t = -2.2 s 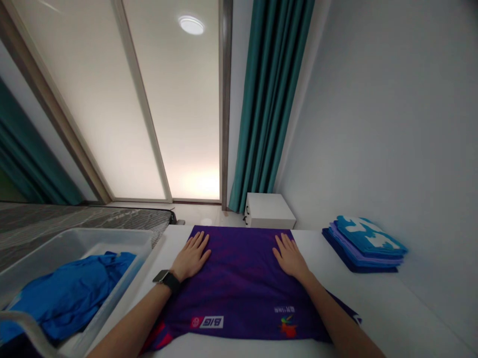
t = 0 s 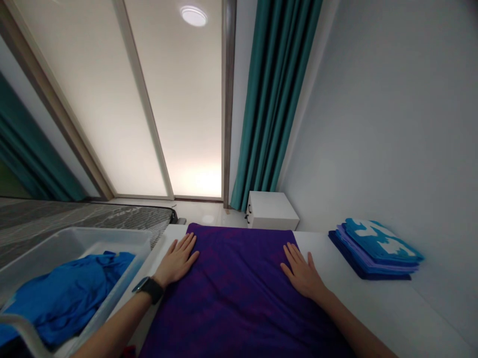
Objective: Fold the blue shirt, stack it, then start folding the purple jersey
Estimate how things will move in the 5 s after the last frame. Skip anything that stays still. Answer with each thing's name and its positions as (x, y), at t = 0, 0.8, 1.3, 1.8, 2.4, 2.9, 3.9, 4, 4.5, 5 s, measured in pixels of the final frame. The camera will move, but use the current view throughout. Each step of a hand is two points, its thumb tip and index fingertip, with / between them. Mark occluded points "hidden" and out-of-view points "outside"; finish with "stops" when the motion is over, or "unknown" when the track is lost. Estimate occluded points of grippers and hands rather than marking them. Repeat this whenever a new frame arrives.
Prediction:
purple jersey: (240, 293) (241, 292) (240, 285) (241, 277) (242, 271) (243, 271) (241, 259) (241, 258) (243, 258) (244, 283)
left hand: (196, 253)/(196, 238) (203, 249)/(203, 234) (213, 254)/(212, 238) (216, 247)/(214, 232) (228, 272)/(230, 257) (203, 310)/(218, 302) (226, 294)/(233, 292) (227, 288)/(237, 287) (234, 283)/(227, 283) (226, 290)/(227, 289)
right hand: (282, 264)/(284, 247) (279, 257)/(281, 243) (266, 261)/(269, 244) (269, 252)/(267, 240) (258, 270)/(257, 256) (295, 315)/(280, 301) (277, 280)/(259, 269) (278, 278)/(264, 270) (286, 277)/(276, 279) (283, 292)/(264, 283)

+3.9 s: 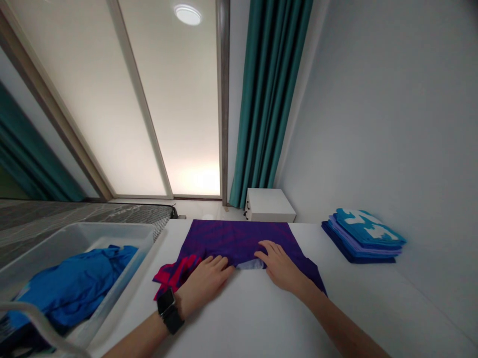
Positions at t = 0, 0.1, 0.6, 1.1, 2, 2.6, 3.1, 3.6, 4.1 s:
purple jersey: (239, 248) (239, 246) (240, 246) (242, 267) (240, 272) (241, 295) (240, 274) (240, 273) (240, 278)
left hand: (226, 277)/(232, 276) (227, 273)/(236, 272) (232, 267)/(226, 268) (226, 273)/(226, 273) (209, 328)/(205, 334) (211, 321)/(220, 306) (210, 295)/(215, 272) (205, 325)/(220, 297) (192, 343)/(206, 336)
right hand: (272, 265)/(255, 256) (273, 263)/(260, 257) (280, 261)/(271, 264) (277, 274)/(260, 266) (280, 315)/(272, 321) (280, 314)/(268, 318) (262, 302)/(258, 277) (268, 314)/(262, 285) (269, 310)/(262, 290)

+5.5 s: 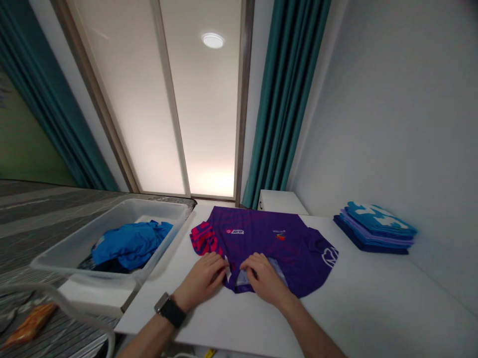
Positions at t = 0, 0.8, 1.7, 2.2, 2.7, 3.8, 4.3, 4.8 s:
left hand: (223, 269)/(230, 270) (239, 280)/(247, 257) (254, 276)/(257, 252) (253, 273)/(258, 252) (276, 258)/(280, 246) (303, 249)/(309, 249) (303, 254)/(308, 250) (304, 253)/(308, 251)
right hand: (250, 268)/(241, 273) (280, 279)/(279, 259) (279, 279)/(278, 258) unknown

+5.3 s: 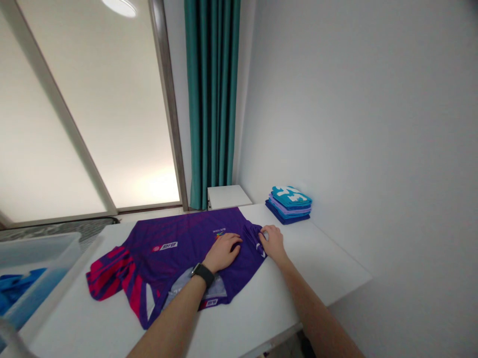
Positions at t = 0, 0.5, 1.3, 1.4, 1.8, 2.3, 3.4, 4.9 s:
left hand: (239, 246)/(244, 243) (239, 246)/(244, 244) (241, 249)/(248, 241) (241, 251)/(248, 239) (245, 252)/(248, 235) (247, 261)/(251, 244) (248, 220)/(252, 220) (248, 225)/(253, 221)
right hand: (259, 233)/(262, 234) (266, 229)/(265, 226) (265, 239)/(260, 225) (259, 238)/(256, 226) (275, 226)/(277, 213) (284, 240)/(276, 226) (280, 230)/(280, 229) (271, 221)/(272, 217)

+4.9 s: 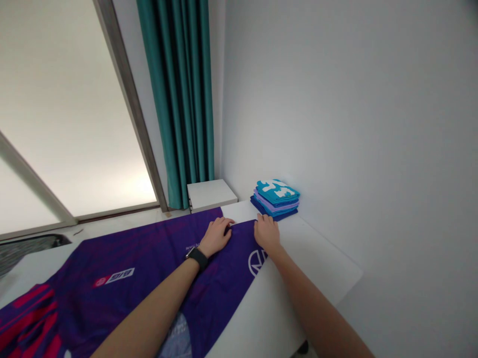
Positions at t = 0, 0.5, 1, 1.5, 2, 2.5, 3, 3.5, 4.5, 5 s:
left hand: (229, 231)/(235, 225) (230, 230)/(232, 214) (229, 227)/(234, 220) (227, 226)/(229, 219) (225, 228)/(225, 220) (227, 229)/(224, 218) (228, 262)/(229, 239) unknown
right hand: (256, 223)/(257, 218) (254, 219)/(251, 214) (242, 232)/(241, 221) (244, 234)/(246, 222) (252, 242)/(255, 228) (253, 244)/(257, 230) (255, 235)/(254, 223) (250, 242)/(250, 228) (236, 256)/(232, 240) (253, 240)/(251, 226)

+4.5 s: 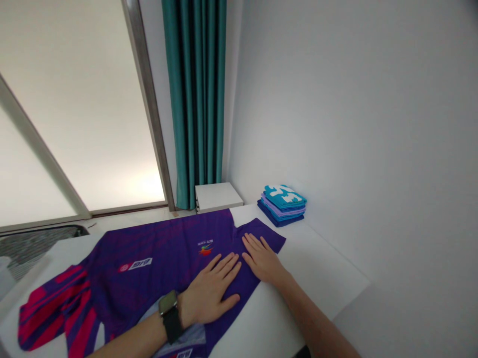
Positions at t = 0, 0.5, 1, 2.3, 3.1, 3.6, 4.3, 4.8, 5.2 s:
right hand: (244, 254)/(240, 239) (260, 241)/(258, 228) (242, 242)/(239, 229) (285, 238)/(285, 240) (242, 214)/(240, 209) (204, 234)/(195, 229) (234, 241)/(227, 239) (232, 228)/(231, 233) (233, 227)/(230, 231)

